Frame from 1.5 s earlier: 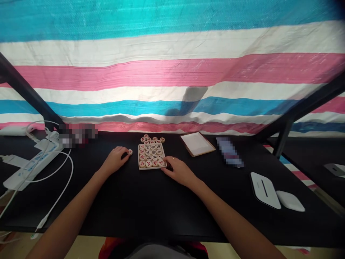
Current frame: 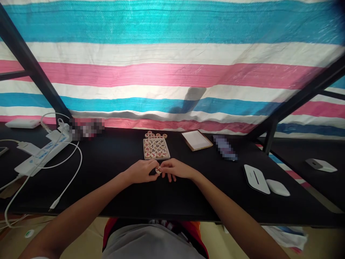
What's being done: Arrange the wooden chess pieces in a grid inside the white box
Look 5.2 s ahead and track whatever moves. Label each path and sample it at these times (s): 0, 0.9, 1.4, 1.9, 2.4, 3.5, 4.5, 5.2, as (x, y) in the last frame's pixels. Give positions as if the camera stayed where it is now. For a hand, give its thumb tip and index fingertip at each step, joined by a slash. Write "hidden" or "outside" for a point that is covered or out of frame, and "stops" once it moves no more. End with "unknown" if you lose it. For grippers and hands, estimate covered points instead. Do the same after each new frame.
left hand: (157, 174)/(158, 172) (159, 174)/(155, 172) (159, 168)/(154, 172) (157, 163)/(155, 174) (159, 166)/(156, 176) (159, 165)/(154, 173) (154, 160)/(160, 164) (158, 166)/(156, 170)
right hand: (159, 170)/(159, 174) (159, 169)/(161, 174) (160, 171)/(160, 173) (161, 170)/(157, 167) (161, 169)/(157, 166) (161, 171)/(159, 168) (163, 169)/(161, 167) (164, 168)/(161, 166)

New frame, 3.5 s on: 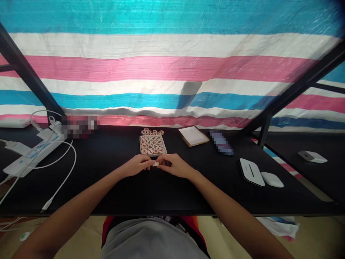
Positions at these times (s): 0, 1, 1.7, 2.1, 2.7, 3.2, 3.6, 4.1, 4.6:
round wooden chess piece: (155, 164) (155, 162) (156, 161) (158, 161) (156, 159) (158, 161) (165, 147) (162, 147) (162, 146)
left hand: (155, 161)/(151, 170) (151, 156)/(156, 161) (154, 162)/(153, 166) (155, 163)/(155, 164) (155, 160)/(154, 166) (156, 161)/(154, 166) (151, 159)/(152, 161) (150, 162)/(151, 165) (150, 162)/(150, 165)
right hand: (157, 167)/(156, 165) (159, 166)/(157, 164) (160, 164)/(157, 162) (159, 164)/(158, 162) (159, 163)/(157, 164) (158, 166)/(158, 159) (165, 149)/(164, 146) (162, 149)/(162, 147) (162, 151)/(159, 146)

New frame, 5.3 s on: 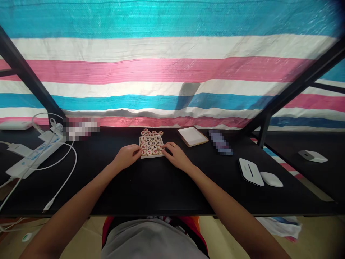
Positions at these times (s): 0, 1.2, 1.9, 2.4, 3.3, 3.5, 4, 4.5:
round wooden chess piece: (161, 133) (161, 133) (161, 133) (165, 135) (156, 161) (156, 162) (155, 165) (155, 160)
left hand: (142, 151)/(142, 153) (140, 149)/(142, 145) (140, 150)/(143, 145) (140, 148)/(143, 147) (156, 163)/(153, 166) (156, 163)/(153, 166) (155, 162)/(152, 171) (154, 164)/(153, 162)
right hand: (163, 151)/(161, 149) (165, 151)/(161, 149) (169, 142)/(162, 139) (165, 137)/(164, 133) (158, 164)/(155, 160) (157, 165)/(157, 164) (160, 166)/(155, 165) (158, 164)/(158, 168)

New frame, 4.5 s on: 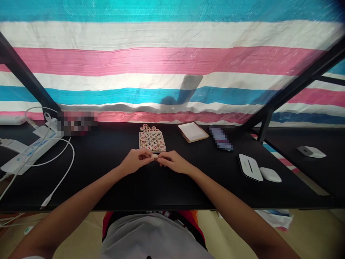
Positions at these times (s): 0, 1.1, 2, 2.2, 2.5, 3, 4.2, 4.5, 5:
round wooden chess piece: (155, 156) (158, 159) (157, 162) (157, 162) (157, 159) (155, 160) (156, 143) stops
left hand: (154, 160)/(153, 158) (153, 161)/(153, 162) (156, 166)/(154, 169) (157, 165)/(154, 169) (154, 162)/(152, 166) (154, 160)/(152, 165) (111, 122)/(112, 120) (94, 119)/(88, 113) (90, 121)/(84, 113)
right hand: (158, 160)/(158, 164) (157, 166)/(157, 162) (157, 164)/(159, 163) (157, 165)/(158, 164) (158, 161)/(159, 163) (157, 161)/(159, 166) (156, 145)/(155, 144) (157, 145)/(155, 143) (159, 146)/(156, 141)

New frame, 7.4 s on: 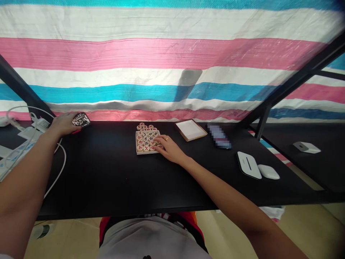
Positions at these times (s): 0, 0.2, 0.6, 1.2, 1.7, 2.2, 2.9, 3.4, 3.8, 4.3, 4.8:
right hand: (155, 147)/(152, 141) (155, 147)/(152, 140) (155, 147)/(153, 140) (155, 147)/(153, 140) (155, 147)/(152, 140) (155, 147)/(152, 140) (155, 147)/(152, 141) (158, 143)/(154, 138) (160, 140)/(156, 137) stops

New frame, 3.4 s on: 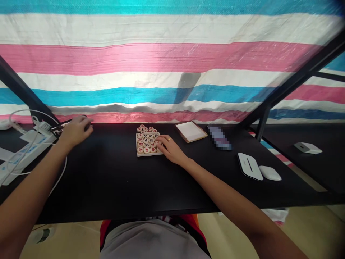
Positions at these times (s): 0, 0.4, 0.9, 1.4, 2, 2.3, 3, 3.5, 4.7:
round wooden chess piece: hidden hidden hidden hidden hidden (155, 131) (156, 131) (162, 132) (159, 160)
left hand: (92, 126)/(91, 119) (87, 136)/(76, 133) (88, 137)/(74, 135) (88, 137)/(72, 131) (89, 138)/(77, 132) (112, 141)/(110, 143) (160, 188)/(153, 190) (159, 183)/(154, 186) (156, 166)/(152, 174)
right hand: (158, 145)/(154, 140) (161, 142)/(157, 139) (160, 142)/(157, 139) (160, 142)/(157, 139) (160, 142)/(157, 139) (165, 138)/(159, 134) (162, 133)/(154, 130) (162, 135)/(161, 133) (159, 164)/(157, 159)

